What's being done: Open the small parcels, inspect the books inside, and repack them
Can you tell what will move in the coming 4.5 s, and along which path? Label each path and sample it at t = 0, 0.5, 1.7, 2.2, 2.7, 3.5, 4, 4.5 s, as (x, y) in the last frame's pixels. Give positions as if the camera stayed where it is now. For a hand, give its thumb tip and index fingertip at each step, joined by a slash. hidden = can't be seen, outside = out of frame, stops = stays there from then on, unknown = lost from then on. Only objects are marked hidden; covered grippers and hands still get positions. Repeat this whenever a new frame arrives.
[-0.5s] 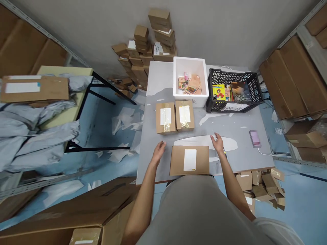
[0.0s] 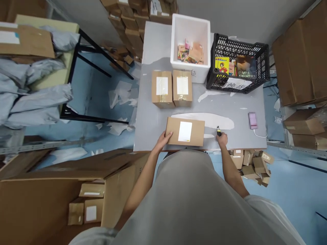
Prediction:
yellow and black utility knife: (219, 132) (206, 142) (216, 136) (181, 134) (175, 135) (180, 133) (192, 132) (213, 131)
left hand: (173, 131)/(171, 131) (171, 133)/(171, 133) (166, 137)/(165, 128) (170, 141)/(170, 128) (172, 140)/(172, 128) (170, 141)/(171, 127) (171, 139)/(170, 127) (175, 129)/(170, 127)
right hand: (217, 136)/(219, 134) (204, 136)/(205, 138) (213, 131)/(212, 128) (174, 135)/(180, 134) (169, 137)/(174, 135) (170, 135)/(171, 133) (185, 132)/(185, 133) (207, 131)/(205, 132)

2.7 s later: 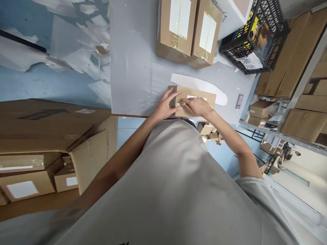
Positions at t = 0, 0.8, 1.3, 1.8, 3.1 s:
yellow and black utility knife: (187, 103) (196, 104) (203, 104) (219, 107) (211, 107)
left hand: (183, 109)/(179, 93) (183, 109)/(178, 92) (184, 107)/(177, 91) (186, 96)/(178, 91) (174, 91)/(163, 90)
right hand: (182, 104)/(183, 102) (186, 103)/(182, 100) (198, 103)/(193, 103) (215, 106)/(210, 106) (212, 106)/(206, 107)

